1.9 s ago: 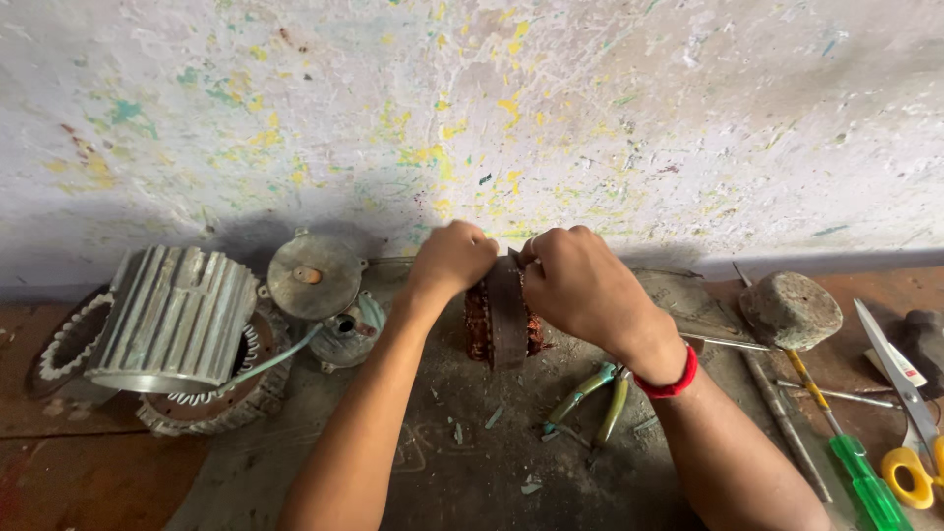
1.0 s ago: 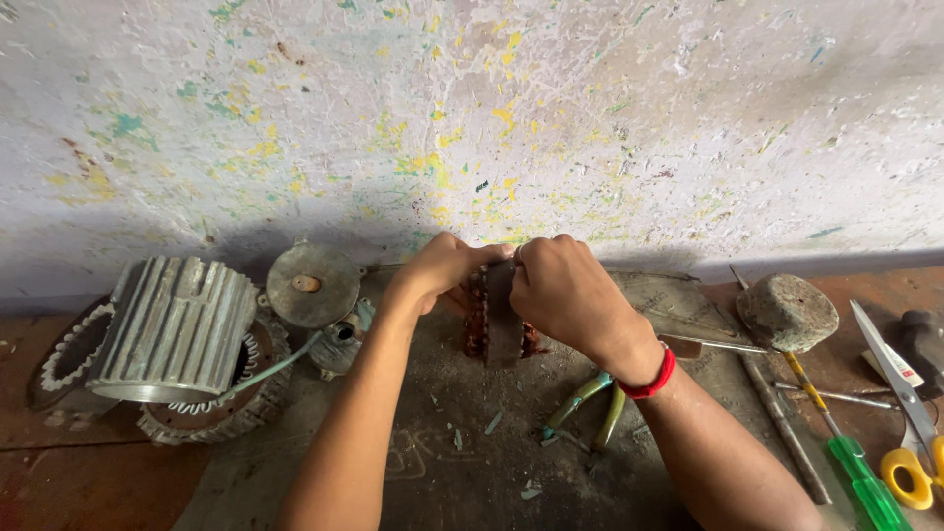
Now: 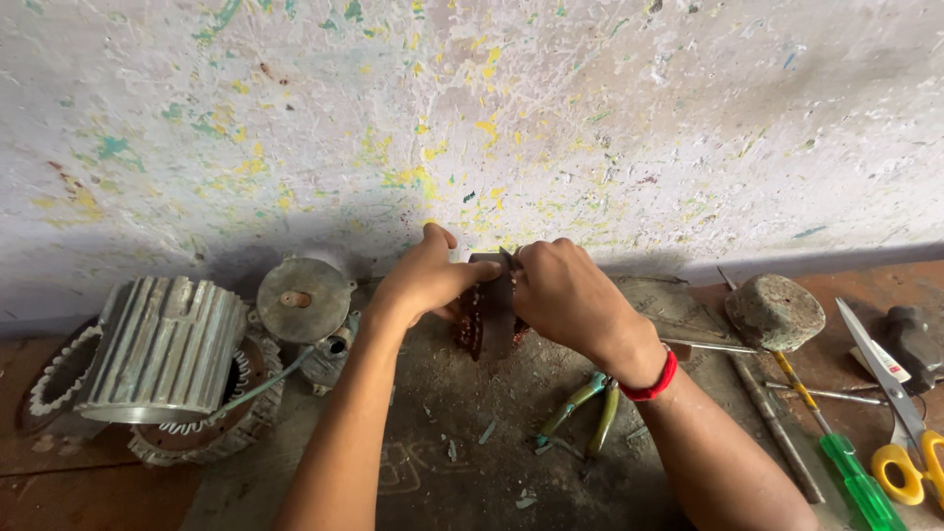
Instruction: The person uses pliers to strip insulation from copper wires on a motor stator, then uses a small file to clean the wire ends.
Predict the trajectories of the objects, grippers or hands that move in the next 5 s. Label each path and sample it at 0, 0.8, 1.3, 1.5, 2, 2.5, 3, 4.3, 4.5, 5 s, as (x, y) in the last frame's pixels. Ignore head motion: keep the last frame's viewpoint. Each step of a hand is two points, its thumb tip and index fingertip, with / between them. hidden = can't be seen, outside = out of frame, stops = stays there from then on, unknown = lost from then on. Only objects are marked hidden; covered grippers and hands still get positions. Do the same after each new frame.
small flat file with yellow end: (509, 258) (491, 258) (487, 258) (487, 261) (490, 259) (487, 257) (489, 259) hidden hidden hidden
left hand: (491, 270)/(445, 248) (492, 308)/(478, 289) (493, 339)/(479, 284) (485, 348)/(476, 294) (486, 353)/(478, 310) (489, 344)/(484, 312) (485, 351)/(475, 312) (477, 246)/(480, 245) stops
right hand: (528, 276)/(531, 289) (509, 275)/(508, 287) (508, 276)/(516, 289) (509, 292)/(521, 305) (511, 290)/(522, 305) (508, 276)/(516, 291) (510, 279)/(518, 294) (508, 276)/(524, 296) (504, 267)/(515, 283) (509, 272)/(514, 282)

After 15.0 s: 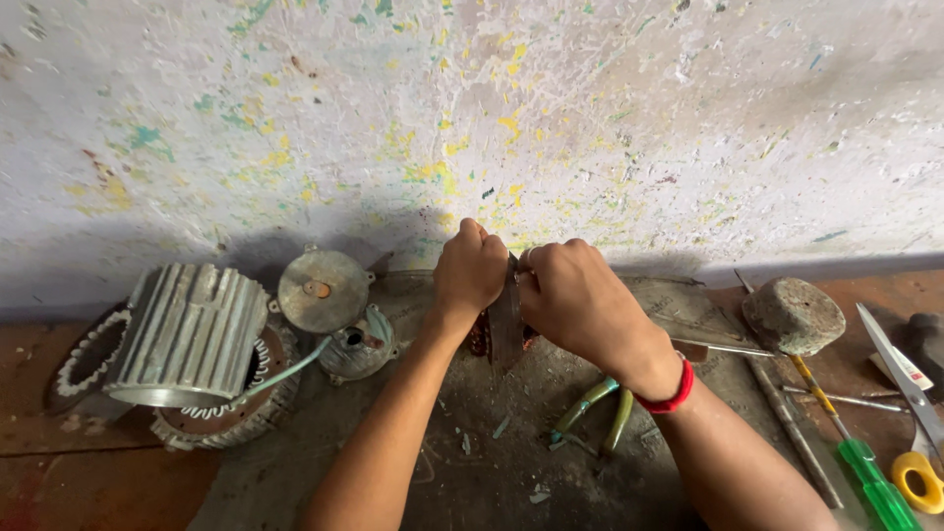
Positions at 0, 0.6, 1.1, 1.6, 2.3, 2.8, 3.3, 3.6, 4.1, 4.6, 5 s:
motor stator with copper windings: (503, 320) (504, 320) (503, 320) (504, 320) (504, 321) (503, 319) (504, 315) (501, 315) (491, 317) (485, 331) (469, 328)
small flat file with yellow end: (515, 263) (516, 262) (516, 264) (515, 259) (516, 262) (517, 262) (558, 243) (584, 273) (621, 301) stops
left hand: (489, 236)/(482, 242) (488, 239)/(483, 245) (490, 238)/(483, 245) (488, 237)/(482, 245) (492, 236)/(482, 240) (487, 237)/(480, 243) (489, 238)/(485, 245) (517, 238)/(482, 245) (514, 251)/(495, 251) (503, 281)/(461, 286) (497, 290)/(499, 260)
right hand: (531, 276)/(534, 287) (527, 274)/(536, 283) (535, 280)/(542, 292) (530, 273)/(543, 290) (528, 272)/(535, 292) (527, 267)/(528, 280) (563, 249)/(575, 255) (597, 263)/(604, 271) (567, 301)/(569, 268) (532, 317)/(513, 298) (556, 304)/(554, 275)

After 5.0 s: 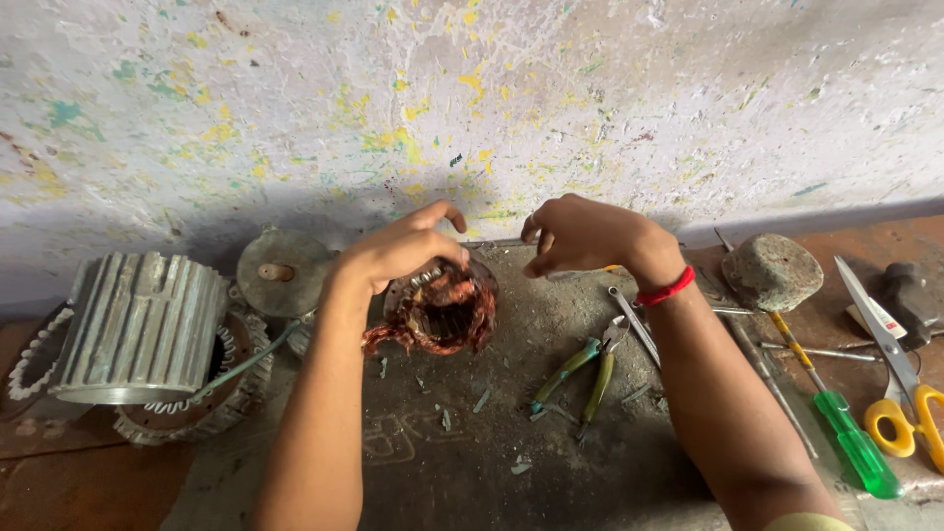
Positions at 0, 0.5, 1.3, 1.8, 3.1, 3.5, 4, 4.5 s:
motor stator with copper windings: (441, 302) (444, 320) (480, 266) (502, 276) (505, 273) stops
green-handled cutting pliers: (592, 364) (592, 364) (592, 364) (592, 364) (576, 375) (560, 373) (498, 343) (519, 328)
left hand: (467, 261)/(469, 230) (484, 301)/(455, 232) (482, 233)/(486, 228) (482, 237)/(482, 226) (470, 288)/(481, 270) (468, 287)/(481, 270) (471, 285)/(479, 269) (462, 234)/(472, 226)
right hand: (529, 273)/(528, 243) (513, 304)/(490, 264) (524, 284)/(557, 293) (545, 235)/(565, 241) (570, 379)/(558, 366) (558, 372)/(550, 359) (514, 370)/(501, 338) (527, 316)/(509, 316)

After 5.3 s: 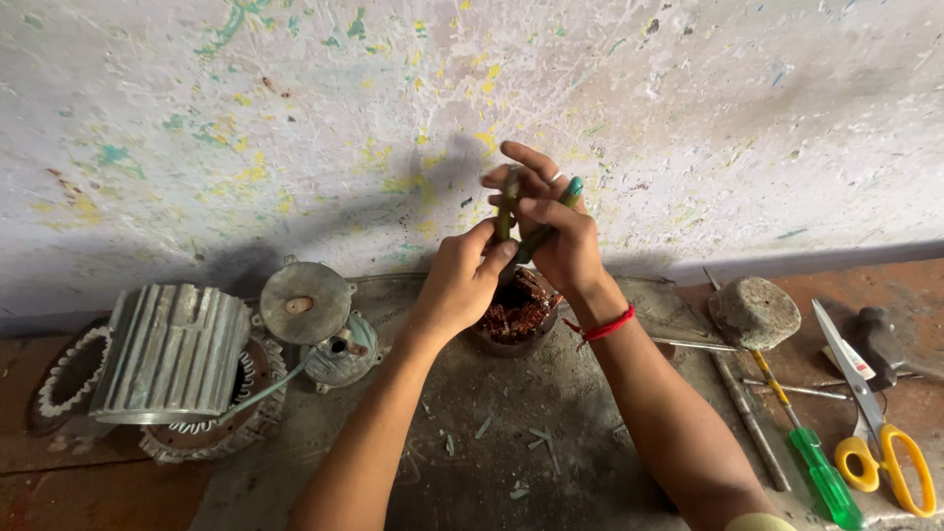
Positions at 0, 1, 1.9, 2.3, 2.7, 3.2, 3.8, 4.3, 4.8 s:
green-handled cutting pliers: (521, 233) (516, 224) (496, 229) (494, 233) (500, 237) (517, 235) (519, 229) (498, 227) (499, 229)
left hand: (513, 244)/(508, 239) (495, 250)/(506, 237) (489, 246)/(495, 240) (488, 248)/(494, 237) (493, 253)/(496, 239) (493, 253)/(501, 238) (483, 272)/(484, 262) (485, 262)/(488, 258) (492, 261)/(492, 254)
right hand: (531, 212)/(509, 155) (522, 216)/(522, 136) (511, 247)/(485, 150) (508, 246)/(483, 153) (505, 240)/(478, 175) (522, 228)/(519, 197) (528, 211)/(523, 171) (511, 222)/(498, 152) (506, 226)/(483, 159)

